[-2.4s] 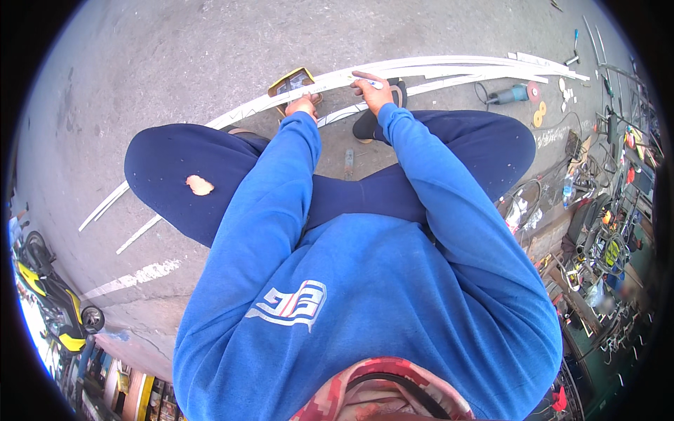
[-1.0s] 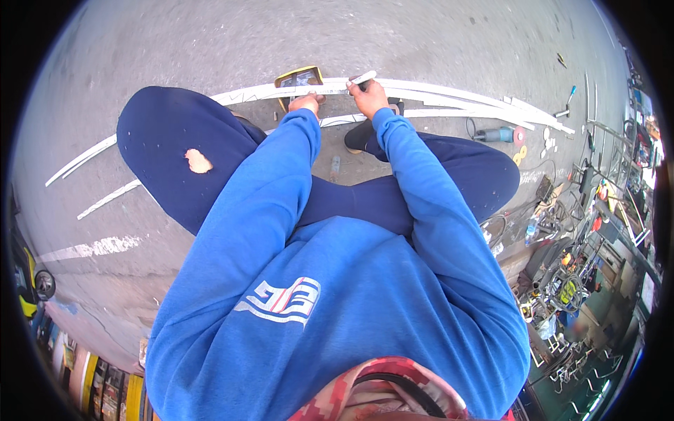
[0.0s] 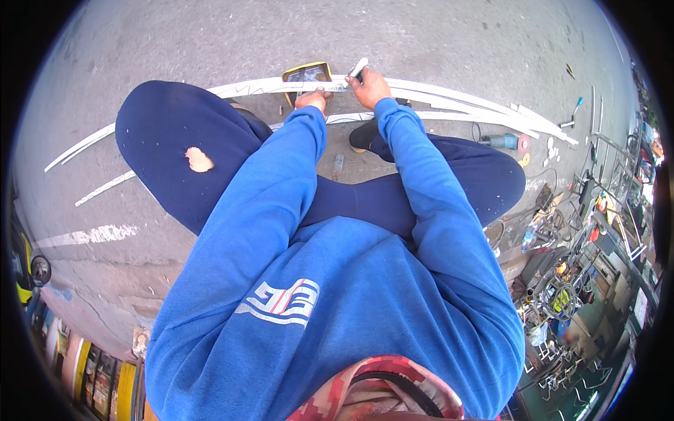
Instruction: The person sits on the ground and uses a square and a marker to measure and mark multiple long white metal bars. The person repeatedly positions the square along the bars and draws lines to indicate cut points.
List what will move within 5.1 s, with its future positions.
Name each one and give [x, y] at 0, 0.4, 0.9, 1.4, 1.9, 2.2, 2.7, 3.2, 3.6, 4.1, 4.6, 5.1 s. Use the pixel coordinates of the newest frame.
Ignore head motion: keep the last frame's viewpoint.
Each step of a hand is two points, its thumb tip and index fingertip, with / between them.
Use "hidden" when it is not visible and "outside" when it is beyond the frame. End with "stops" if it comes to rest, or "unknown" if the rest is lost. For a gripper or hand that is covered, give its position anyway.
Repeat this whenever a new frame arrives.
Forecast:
white marker pen: [357, 69] [374, 62] [356, 70] [356, 67] [365, 64] [358, 68] [350, 69] [360, 71] [394, 62] [447, 103] [402, 92] [428, 94]
metal try square: [329, 89] [329, 90] [329, 88] [328, 89] [328, 91] [328, 90] hidden hidden hidden hidden [299, 89] [291, 98]
right hand: [347, 79]/[360, 78] [361, 69]/[374, 71] [347, 79]/[360, 79] [346, 77]/[358, 75] [352, 72]/[361, 73] [347, 77]/[359, 77] [347, 79]/[353, 73] [364, 75]/[364, 64] [383, 64]/[389, 54] [434, 102]/[432, 88] [394, 98]/[392, 83] [419, 94]/[417, 81]

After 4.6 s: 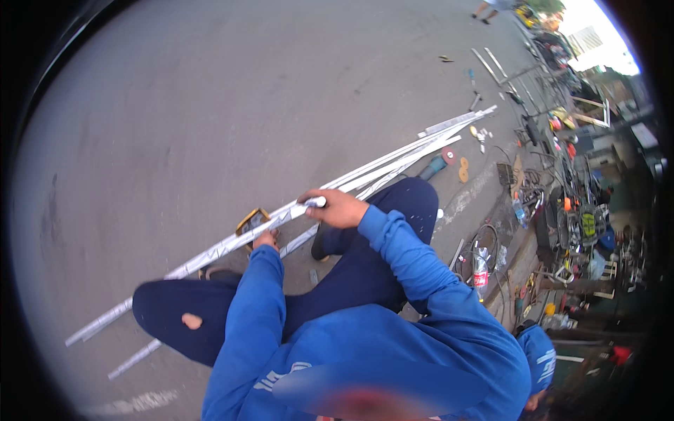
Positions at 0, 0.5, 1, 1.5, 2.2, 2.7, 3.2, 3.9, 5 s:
white marker pen: [314, 202] [333, 189] [330, 191] [329, 193] [328, 195] [311, 200] [315, 344] [250, 361] [295, 193]
metal try square: [256, 236] [253, 246] [252, 245] [251, 246] [250, 244] hidden hidden hidden [274, 231]
left hand: [265, 228]/[270, 228] [268, 225]/[272, 228] [267, 225]/[271, 226] [266, 226]/[268, 226] [266, 227]/[266, 227] [266, 225]/[267, 226] [265, 222]/[266, 223] [268, 223]/[268, 225] [284, 216]/[284, 217]
right hand: [310, 210]/[304, 200] [328, 194]/[321, 185] [325, 196]/[319, 187] [324, 197]/[319, 189] [325, 199]/[319, 190] [302, 212]/[294, 201] outside/[334, 391] outside/[226, 407] [287, 196]/[286, 191]

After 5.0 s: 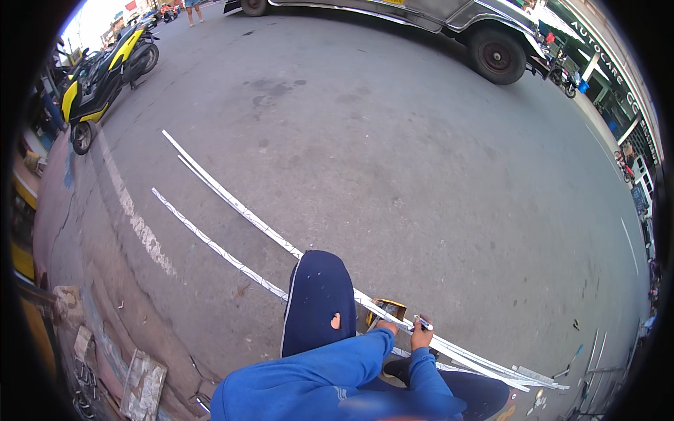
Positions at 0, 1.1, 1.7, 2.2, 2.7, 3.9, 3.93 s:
white marker pen: [423, 323] [413, 313] [405, 315] [403, 316] [409, 316] [414, 326] [413, 325]
right hand: [417, 319]/[420, 315] [405, 315]/[409, 315] [395, 316]/[398, 317] [394, 315]/[398, 317] [401, 318]/[404, 319] [412, 326]/[416, 321] [411, 326]/[414, 321]

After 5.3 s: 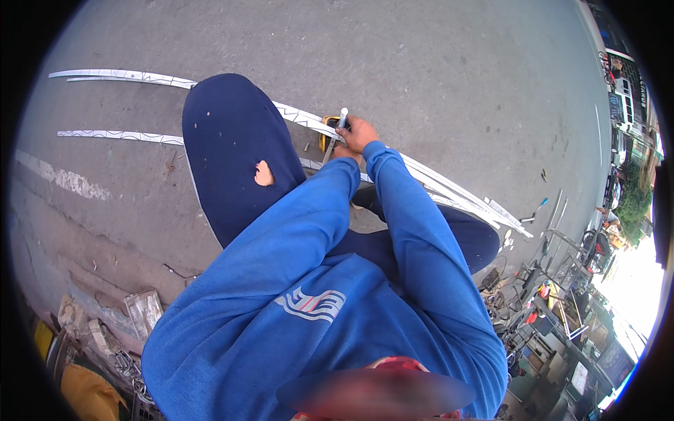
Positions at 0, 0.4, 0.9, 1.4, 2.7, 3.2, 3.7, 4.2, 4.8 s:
white marker pen: [342, 119] [341, 115] [411, 144] [461, 190] [463, 173] [457, 156] [450, 152] [420, 153] [393, 138]
metal try square: [331, 147] [329, 148] hidden hidden [452, 168] [450, 152] [446, 145] [334, 131] [332, 129]
long white metal bar: [345, 138] [345, 138] [345, 138] [345, 138] [354, 141] [355, 140] [379, 137] [383, 140] [377, 134]
left hand: [361, 145]/[350, 151] [359, 145]/[350, 148] [342, 141]/[337, 140] [341, 138]/[342, 130] [358, 140]/[357, 141] [335, 121]/[329, 126] [392, 132]/[388, 140] [364, 137]/[361, 141] [353, 135]/[355, 140]
right hand: [338, 130]/[347, 125] [339, 127]/[345, 118] [402, 139]/[408, 131] [458, 186]/[461, 179] [453, 165]/[463, 159] [448, 147]/[455, 139] [438, 152]/[449, 140] [411, 164]/[416, 147] [389, 148]/[388, 136]

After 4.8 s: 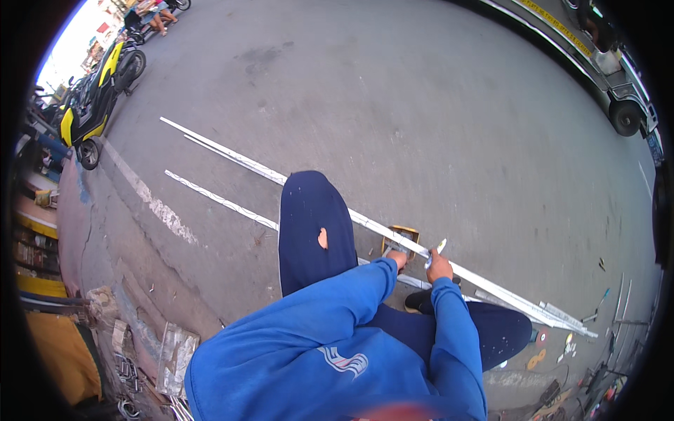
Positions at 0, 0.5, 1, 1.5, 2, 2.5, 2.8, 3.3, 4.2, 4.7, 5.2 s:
white marker pen: [435, 254] [428, 249] [422, 244] [425, 247] [427, 247] [427, 247] [428, 249] [427, 249] [424, 246] [449, 250] [453, 263]
metal try square: [386, 250] [387, 249] [393, 251] [397, 252] [398, 253] [398, 253] [399, 252] [398, 253] [388, 257] [406, 250] [404, 251]
left hand: [405, 256]/[407, 261] [408, 260]/[406, 260] [409, 249]/[409, 254] [411, 249]/[411, 254] [411, 251]/[412, 256] [410, 251]/[411, 255] [411, 250]/[411, 256] [410, 251]/[409, 255] [408, 249]/[406, 244] stops
right hand: [432, 263]/[431, 252] [426, 262]/[422, 253] [419, 260]/[417, 247] [423, 262]/[420, 249] [424, 260]/[419, 249] [425, 259]/[420, 249] [424, 261]/[420, 252] [424, 260]/[419, 250] [421, 259]/[417, 249] [438, 261]/[440, 248] [445, 264]/[449, 256]

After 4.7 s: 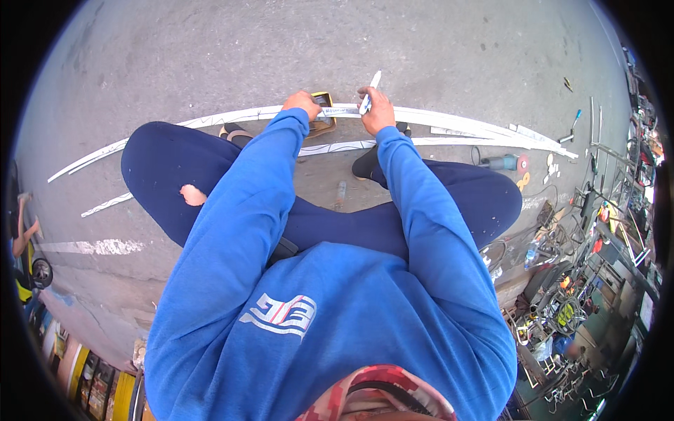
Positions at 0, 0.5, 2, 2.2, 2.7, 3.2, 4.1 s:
white marker pen: [370, 93] [381, 104] [383, 124] [382, 123] [380, 127] [339, 139] [335, 134]
metal try square: [319, 112] [317, 114] [292, 139] [292, 139] [294, 139] stops
left hand: [319, 109]/[313, 105] [316, 109]/[311, 106] [311, 112]/[299, 105] stops
right hand: [362, 110]/[358, 94] [373, 109]/[373, 98] [375, 117]/[372, 111] [374, 118]/[371, 111] [371, 125]/[370, 117] [335, 144]/[333, 132] [331, 141]/[329, 130]

